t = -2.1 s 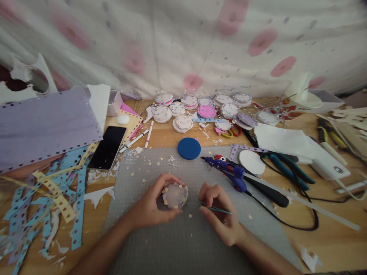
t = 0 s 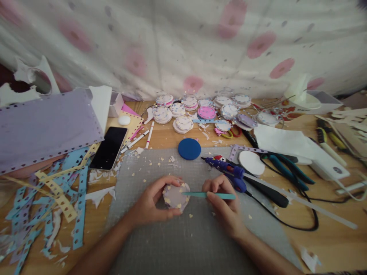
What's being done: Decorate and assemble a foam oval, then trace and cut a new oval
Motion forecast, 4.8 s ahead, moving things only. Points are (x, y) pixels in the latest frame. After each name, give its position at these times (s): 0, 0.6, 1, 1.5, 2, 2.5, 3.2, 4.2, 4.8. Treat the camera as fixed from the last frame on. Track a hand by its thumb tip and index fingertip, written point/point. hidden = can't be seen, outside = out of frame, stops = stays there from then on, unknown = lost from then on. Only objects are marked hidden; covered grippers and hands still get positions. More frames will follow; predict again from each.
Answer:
decorated lilac foam oval: (176, 196) (179, 206) (174, 209) (170, 202) (167, 210) (165, 219) (172, 205) (168, 201) (166, 200)
teal tweezers: (209, 195) (207, 197) (206, 199) (213, 191) (303, 221) (227, 188) (209, 179) (199, 193) (204, 190)
left hand: (178, 213)/(179, 187) (182, 223)/(184, 190) (182, 223)/(184, 195) (177, 218)/(180, 188) (177, 226)/(179, 189) (139, 169)/(130, 188) (183, 218)/(179, 190) (183, 218)/(179, 193) (175, 213)/(177, 192)
right hand: (210, 192)/(215, 194) (208, 192)/(215, 195) (209, 193)/(216, 196) (211, 191)/(213, 192) (273, 213)/(280, 211) (207, 180)/(213, 186) (203, 182)/(209, 180) (194, 194)/(201, 193) (200, 188)/(206, 189)

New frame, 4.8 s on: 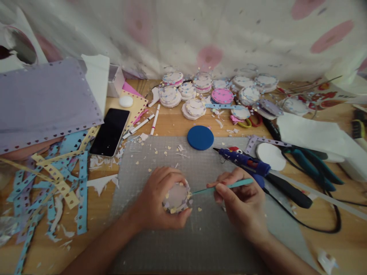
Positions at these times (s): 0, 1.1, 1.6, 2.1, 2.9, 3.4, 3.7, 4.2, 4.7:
decorated lilac foam oval: (177, 197) (174, 196) (173, 198) (174, 201) (176, 202) (177, 204) (179, 203) (180, 201) (181, 208)
teal tweezers: (221, 187) (218, 190) (219, 191) (214, 190) (211, 188) (215, 185) (219, 183) (228, 181) (216, 150)
left hand: (184, 207)/(187, 186) (184, 209)/(186, 185) (183, 208)/(187, 186) (183, 214)/(186, 189) (187, 220)/(190, 192) (185, 220)/(192, 194) (190, 226)/(191, 192) (189, 224)/(188, 189) (192, 235)/(193, 201)
right hand: (217, 185)/(224, 186) (212, 189)/(219, 189) (211, 193)/(219, 192) (209, 191)/(216, 187) (207, 187)/(213, 186) (212, 183)/(216, 181) (217, 181)/(222, 179) (218, 182)/(227, 182) (201, 149)/(213, 151)

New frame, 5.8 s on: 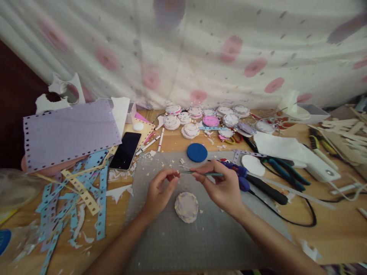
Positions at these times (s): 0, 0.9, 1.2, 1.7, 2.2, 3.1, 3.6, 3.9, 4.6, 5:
teal tweezers: (202, 173) (243, 196) (250, 201) (188, 166) (196, 167) (217, 181) (217, 183) (218, 184) (169, 195) (173, 200)
tiny foam heart: hidden hidden hidden hidden (175, 166) (188, 181) (190, 181) (183, 178) (169, 170) (178, 172)
left hand: (176, 177)/(178, 175) (176, 177)/(175, 185) (171, 174)/(171, 180) (147, 176)/(149, 180) (154, 171)/(159, 172) (182, 182)/(189, 184) (184, 182)/(189, 185) (181, 181)/(189, 186) (171, 175)/(171, 191) (177, 179)/(176, 196)
right hand: (195, 173)/(198, 175) (231, 194)/(239, 197) (239, 199)/(247, 204) (183, 167)/(185, 170) (190, 167)/(192, 170) (210, 181)/(217, 184) (208, 183)/(216, 186) (213, 183)/(213, 185) (247, 197)/(258, 200) (231, 178)/(234, 174)

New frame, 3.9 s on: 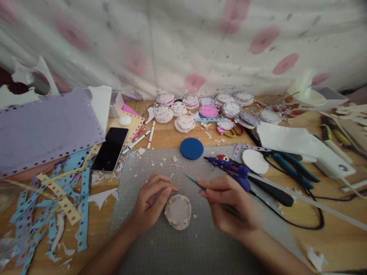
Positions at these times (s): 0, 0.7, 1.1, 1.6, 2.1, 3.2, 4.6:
decorated lilac foam oval: (178, 211) (178, 211) (178, 211) (178, 211) (178, 211) (178, 211) (182, 202)
teal tweezers: (211, 196) (153, 207) (159, 212) (163, 217) (165, 217) (163, 214) (222, 196)
blue hot glue gun: (231, 168) (231, 168) (230, 169) (218, 186) (218, 188) (234, 171) (233, 170)
tiny foam heart: (171, 184) (154, 174) (165, 176) (172, 182) (175, 185) (163, 175) (191, 190)
left hand: (169, 189)/(178, 193) (156, 181)/(156, 201) (164, 186)/(163, 206) (170, 191)/(167, 213) (173, 195)/(168, 218) (163, 186)/(168, 206) (193, 219)/(188, 192)
right hand: (205, 193)/(204, 198) (247, 205)/(260, 211) (228, 179)/(232, 174) (209, 186)/(216, 181) (209, 188)/(216, 183) (236, 185)/(246, 175) (216, 191)/(225, 197)

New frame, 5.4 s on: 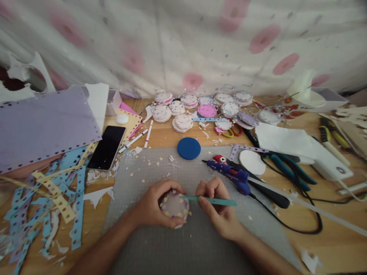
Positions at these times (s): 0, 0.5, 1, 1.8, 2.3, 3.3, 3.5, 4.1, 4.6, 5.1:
teal tweezers: (208, 200) (207, 200) (207, 202) (207, 197) (206, 199) (208, 199) (208, 198) (209, 206) (210, 222) (210, 201)
right hand: (202, 195)/(211, 200) (201, 196)/(209, 200) (200, 198)/(209, 202) (202, 192)/(211, 197) (201, 196)/(210, 199) (203, 196)/(212, 198) (202, 195)/(211, 198) (203, 205)/(210, 207) (199, 220)/(205, 223) (205, 200)/(213, 202)

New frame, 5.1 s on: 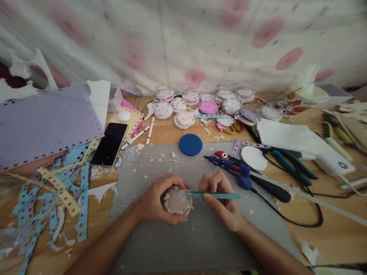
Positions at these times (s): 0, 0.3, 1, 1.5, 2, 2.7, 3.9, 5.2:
decorated lilac foam oval: (178, 202) (178, 202) (181, 214) (180, 214) (178, 211) (181, 207) stops
teal tweezers: (212, 195) (210, 199) (210, 181) (160, 157) (205, 180) (210, 187) (210, 186) (218, 192)
tiny foam heart: hidden hidden hidden (147, 164) (158, 170) (175, 178) (175, 178) (160, 166)
left hand: (186, 222)/(186, 193) (186, 223)/(186, 192) (184, 240)/(188, 201) (186, 237)/(191, 206) (177, 199)/(176, 195) (172, 180)/(173, 182) (172, 180)/(173, 182) (158, 167)/(158, 172)
right hand: (208, 194)/(215, 196) (206, 198)/(212, 199) (205, 182)/(209, 181) (157, 160)/(156, 161) (197, 179)/(196, 183) (196, 187)/(199, 188) (198, 186)/(202, 188) (202, 185)/(203, 188)

